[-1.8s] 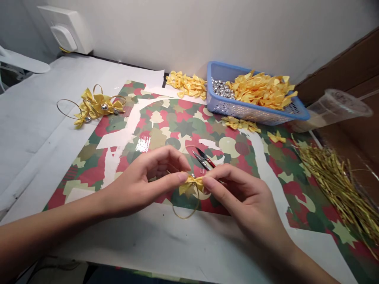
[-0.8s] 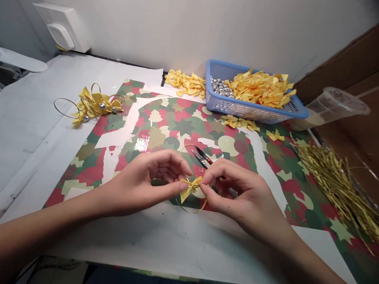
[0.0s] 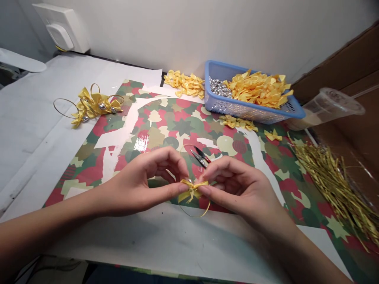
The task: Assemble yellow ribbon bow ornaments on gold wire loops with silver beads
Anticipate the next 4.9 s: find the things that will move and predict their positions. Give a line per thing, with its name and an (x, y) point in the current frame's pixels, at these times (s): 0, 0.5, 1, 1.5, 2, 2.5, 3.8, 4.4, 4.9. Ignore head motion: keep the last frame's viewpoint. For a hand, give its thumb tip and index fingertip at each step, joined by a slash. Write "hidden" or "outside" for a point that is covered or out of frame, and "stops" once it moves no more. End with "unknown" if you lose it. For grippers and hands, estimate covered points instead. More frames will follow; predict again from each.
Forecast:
yellow ribbon bow with gold wire loop and silver bead: (192, 188) (191, 179) (192, 176) (193, 174) (196, 172) (194, 172) (187, 174) (188, 173) (185, 164)
red and black thread snips: (202, 157) (202, 157) (202, 157) (202, 157) (202, 157) (202, 157) (202, 157) (217, 159) (222, 151)
left hand: (187, 187)/(185, 182) (181, 184)/(179, 185) (183, 179)/(177, 182) (182, 181)/(184, 190) (183, 185)/(182, 186) (183, 181)/(184, 190) (175, 178)/(177, 186) (177, 176)/(185, 174) (172, 163)/(175, 168)
right hand: (200, 188)/(205, 184) (200, 180)/(210, 182) (202, 183)/(207, 190) (204, 180)/(211, 188) (206, 180)/(211, 188) (205, 180)/(213, 187) (200, 171)/(206, 169) (216, 164)/(217, 165) (226, 151)/(214, 163)

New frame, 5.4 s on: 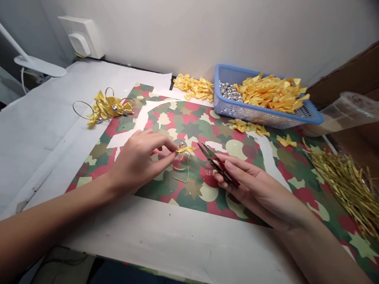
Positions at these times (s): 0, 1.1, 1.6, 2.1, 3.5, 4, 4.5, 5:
yellow ribbon bow with gold wire loop and silver bead: (184, 150) (192, 153) (192, 154) (192, 154) (193, 157) (183, 146) (176, 135) (169, 135)
red and black thread snips: (217, 163) (205, 182) (204, 182) (204, 182) (204, 183) (223, 155) (220, 154) (260, 171)
left hand: (172, 152)/(173, 156) (180, 153)/(179, 158) (182, 155)/(180, 159) (182, 156)/(180, 159) (183, 157)/(183, 162) (173, 149)/(173, 153) (165, 139)/(165, 140) (157, 138)/(158, 143)
right hand: (225, 159)/(209, 158) (208, 186)/(199, 184) (207, 187)/(200, 185) (206, 186)/(200, 185) (207, 187)/(202, 186) (221, 163)/(216, 159) (218, 155)/(210, 150) (184, 142)/(187, 130)

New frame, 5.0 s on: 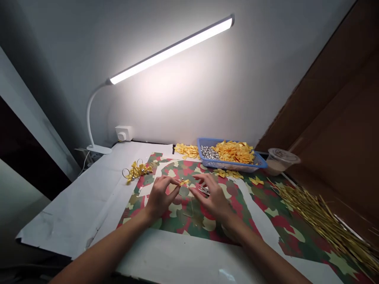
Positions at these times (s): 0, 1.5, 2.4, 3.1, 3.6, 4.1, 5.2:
yellow ribbon bow with gold wire loop and silver bead: (184, 183) (190, 199) (195, 201) (194, 202) (196, 203) (193, 201) (193, 197)
left hand: (178, 185)/(179, 188) (188, 197)/(187, 198) (191, 195)/(189, 196) (190, 196)/(189, 199) (193, 198)/(191, 202) (192, 196)/(191, 197) (190, 194)/(190, 196)
right hand: (193, 186)/(193, 179) (191, 197)/(191, 201) (193, 193)/(193, 198) (197, 202)/(194, 202) (190, 204)/(197, 205) (196, 201)/(194, 202) (193, 194)/(194, 197)

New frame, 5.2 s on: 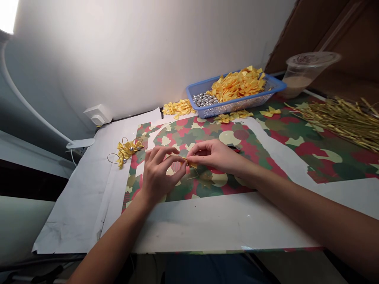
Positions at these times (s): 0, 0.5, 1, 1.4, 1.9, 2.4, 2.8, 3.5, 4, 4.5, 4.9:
yellow ribbon bow with gold wire loop and silver bead: (188, 163) (187, 162) (187, 160) (186, 160) (186, 160) (183, 156) (183, 154) (182, 153) (183, 159) (182, 161) (181, 158)
left hand: (184, 160)/(183, 163) (185, 162)/(186, 166) (184, 162)/(184, 167) (183, 160)/(183, 167) (183, 160)/(182, 169) (180, 159)/(181, 165) (180, 159)/(182, 165) (177, 158)/(179, 163) (179, 161)/(179, 169) (181, 162)/(179, 166) (182, 162)/(179, 154)
right hand: (186, 160)/(189, 163) (187, 162)/(190, 164) (187, 163)/(187, 160) (188, 161)/(189, 158) (187, 161)/(190, 158) (185, 157)/(190, 157) (188, 157)/(192, 158) (189, 160)/(191, 171) (186, 162)/(190, 162) (184, 161)/(185, 156) (185, 158)/(185, 153)

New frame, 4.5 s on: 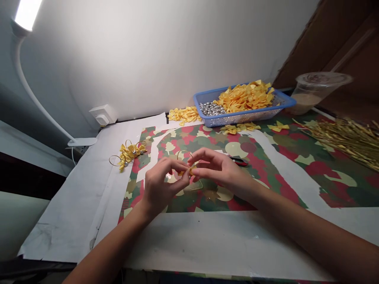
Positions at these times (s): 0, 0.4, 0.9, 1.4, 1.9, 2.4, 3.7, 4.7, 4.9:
yellow ribbon bow with gold wire loop and silver bead: (189, 170) (188, 167) (187, 166) (187, 166) (188, 166) (192, 170) (201, 187) stops
left hand: (187, 171)/(186, 175) (189, 171)/(187, 163) (187, 169)/(180, 162) (187, 169)/(180, 163) (189, 171)/(186, 166) (191, 170)/(191, 171) (198, 183)/(199, 186) stops
right hand: (192, 171)/(192, 165) (193, 167)/(193, 162) (193, 167)/(193, 168) (194, 167)/(193, 168) (196, 165)/(196, 168) (196, 172)/(195, 171) (209, 187)/(208, 196) (208, 185)/(203, 190) (208, 185)/(206, 191)

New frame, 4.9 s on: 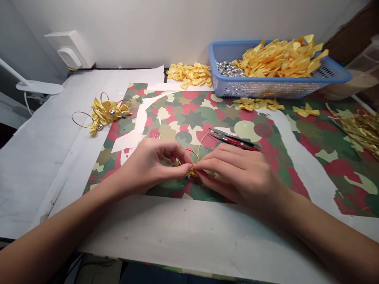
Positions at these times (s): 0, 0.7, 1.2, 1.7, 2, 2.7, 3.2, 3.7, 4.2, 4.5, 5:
yellow ribbon bow with gold wire loop and silver bead: (192, 171) (193, 172) (194, 172) (194, 172) (193, 172) (194, 172) (193, 172) (197, 167) (195, 163) (195, 166) (193, 160)
left hand: (192, 167)/(192, 168) (190, 168)/(191, 171) (189, 169)/(190, 171) (189, 168)/(188, 170) (188, 168)/(189, 170) (188, 166)/(188, 167) (192, 181)/(194, 166) (190, 172)/(192, 168) (192, 166)/(199, 161) (189, 166)/(198, 165) (184, 159)/(194, 160)
right hand: (201, 170)/(197, 177) (203, 173)/(203, 181) (203, 173)/(205, 181) (204, 176)/(203, 181) (203, 172)/(200, 179) (202, 174)/(196, 175) (208, 170)/(202, 175) (211, 165)/(206, 173) (210, 165)/(202, 169) (210, 165)/(200, 168) (211, 163)/(200, 165)

